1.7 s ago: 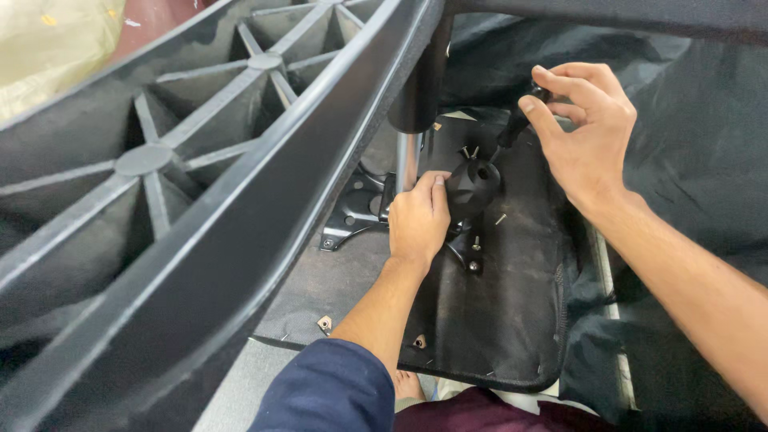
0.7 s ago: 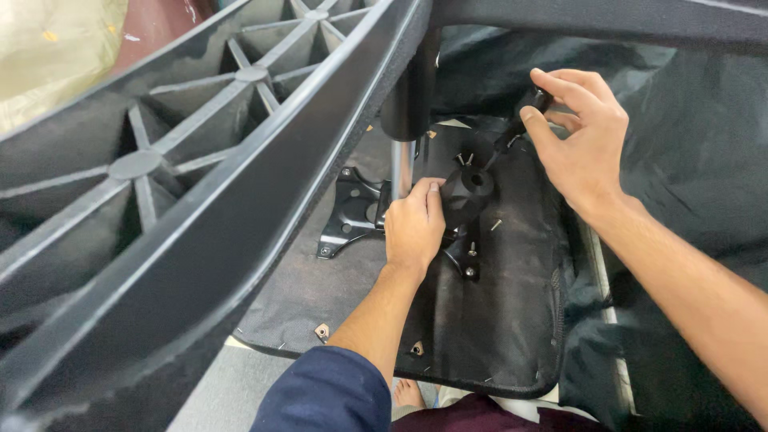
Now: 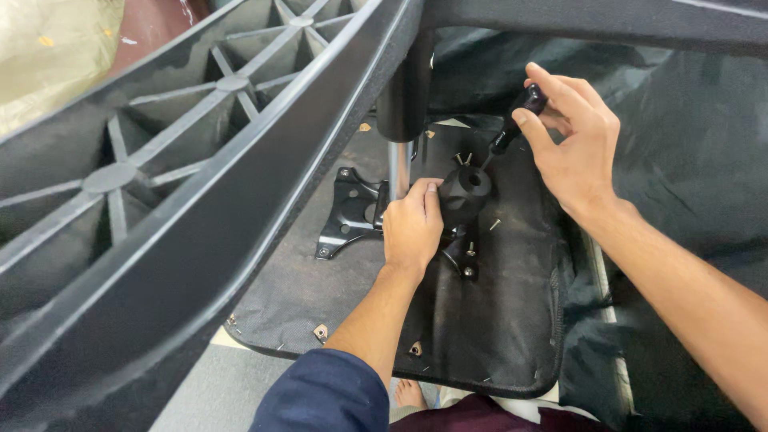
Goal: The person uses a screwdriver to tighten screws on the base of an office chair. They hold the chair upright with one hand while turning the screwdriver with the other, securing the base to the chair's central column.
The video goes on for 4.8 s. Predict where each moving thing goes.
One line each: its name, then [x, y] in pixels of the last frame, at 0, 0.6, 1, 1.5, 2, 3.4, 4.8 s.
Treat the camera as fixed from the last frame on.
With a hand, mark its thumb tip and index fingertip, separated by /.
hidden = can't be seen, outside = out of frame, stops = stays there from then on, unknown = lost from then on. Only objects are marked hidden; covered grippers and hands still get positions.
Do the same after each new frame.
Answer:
right hand: [519, 111]/[530, 64] [530, 103]/[530, 70] [528, 105]/[537, 80] [525, 111]/[532, 83] [518, 106]/[537, 80] [515, 118]/[523, 77] [516, 117]/[524, 86]

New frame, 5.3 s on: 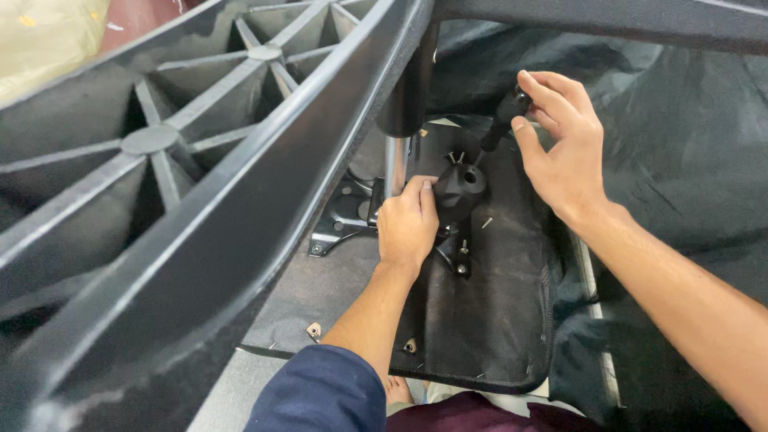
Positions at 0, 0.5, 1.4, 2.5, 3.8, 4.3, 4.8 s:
right hand: [519, 121]/[523, 74] [515, 121]/[520, 75] [525, 97]/[528, 95] [533, 98]/[534, 76] [507, 115]/[512, 81] [506, 119]/[505, 81] [502, 121]/[507, 80]

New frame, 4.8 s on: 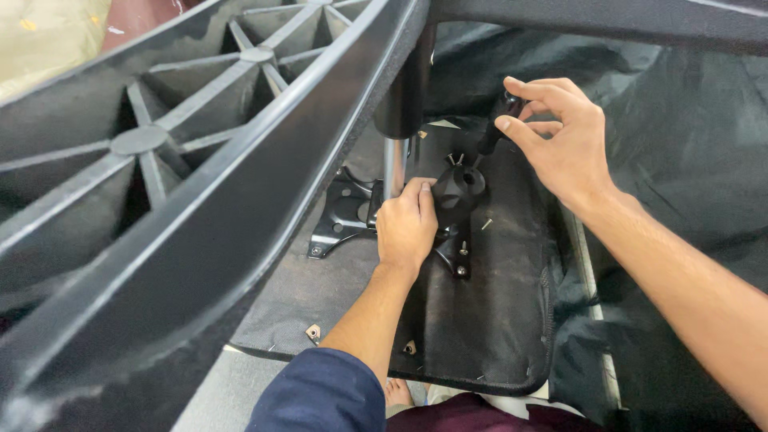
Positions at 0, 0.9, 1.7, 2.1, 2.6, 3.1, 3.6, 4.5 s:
black-handled screwdriver: [496, 130] [500, 128] [504, 127] [502, 130] [502, 128] [506, 133] [506, 128] [511, 131]
right hand: [502, 122]/[507, 82] [514, 114]/[521, 82] [522, 117]/[523, 82] [528, 106]/[518, 77] [515, 107]/[520, 79] [503, 111]/[539, 91] [522, 118]/[536, 89] [529, 115]/[535, 85]

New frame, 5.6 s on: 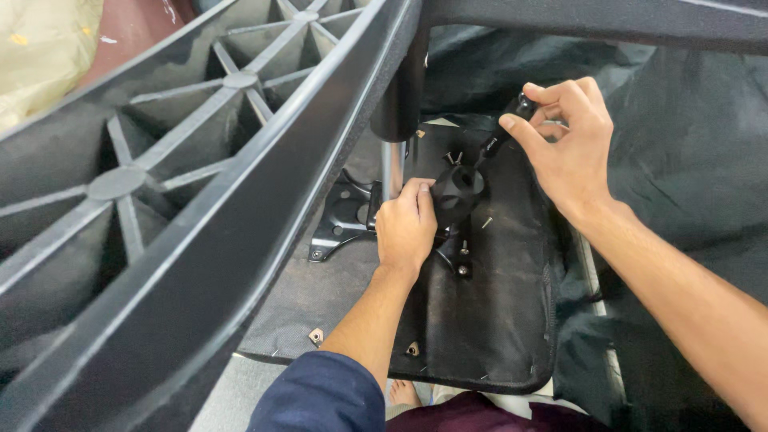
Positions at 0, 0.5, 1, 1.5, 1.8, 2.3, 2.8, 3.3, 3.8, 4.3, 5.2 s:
black-handled screwdriver: [500, 133] [505, 120] [505, 118] [497, 120] [492, 119] [501, 123] [504, 121] [496, 115] [494, 118] [492, 126] [497, 122]
left hand: [424, 186]/[431, 183] [423, 185]/[430, 184] [423, 184]/[430, 183] [424, 185]/[432, 184] [425, 184]/[434, 184] [424, 182]/[431, 181] [427, 184]/[435, 184] [430, 183]/[437, 182] [430, 183]/[436, 183] [430, 183]/[437, 181] [438, 180]/[442, 179]
right hand: [507, 120]/[529, 99] [527, 87]/[534, 64] [524, 91]/[530, 73] [499, 99]/[516, 78] [498, 95]/[509, 77] [506, 103]/[521, 74] [515, 101]/[520, 71] [502, 95]/[510, 74] [496, 92]/[501, 70] [502, 101]/[505, 76] [510, 97]/[511, 81]

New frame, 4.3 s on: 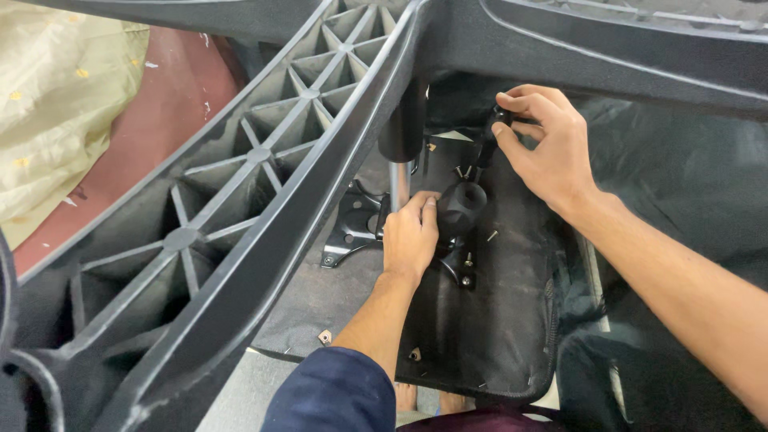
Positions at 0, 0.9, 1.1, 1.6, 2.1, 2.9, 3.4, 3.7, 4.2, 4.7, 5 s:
right hand: [498, 124]/[500, 101] [505, 120]/[506, 105] [506, 121]/[511, 96] [516, 126]/[524, 106] [501, 125]/[516, 122] [498, 120]/[519, 103] [487, 134]/[495, 109] [497, 131]/[506, 112] [496, 126]/[511, 105] [498, 130]/[502, 97] [491, 130]/[501, 96]

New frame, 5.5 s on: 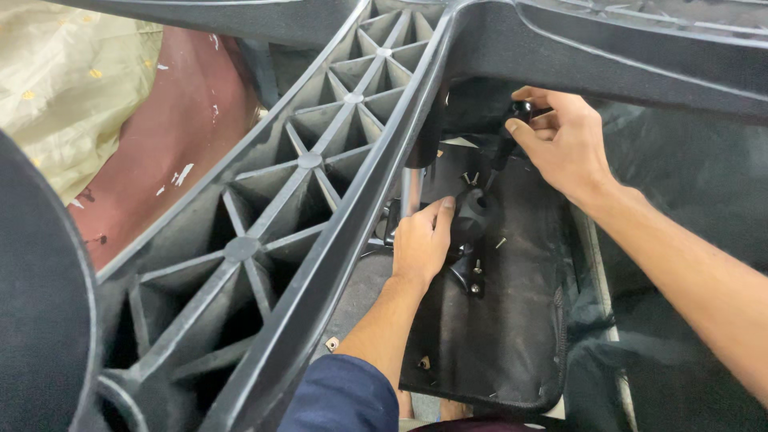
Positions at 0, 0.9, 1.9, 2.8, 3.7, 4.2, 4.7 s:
left hand: [449, 200]/[452, 200] [449, 201]/[452, 201] [490, 220]/[448, 202] stops
right hand: [513, 126]/[520, 99] [513, 132]/[521, 106] [516, 136]/[521, 108] [530, 137]/[535, 112] [527, 141]/[528, 119] [531, 134]/[533, 109] [520, 137]/[529, 119]

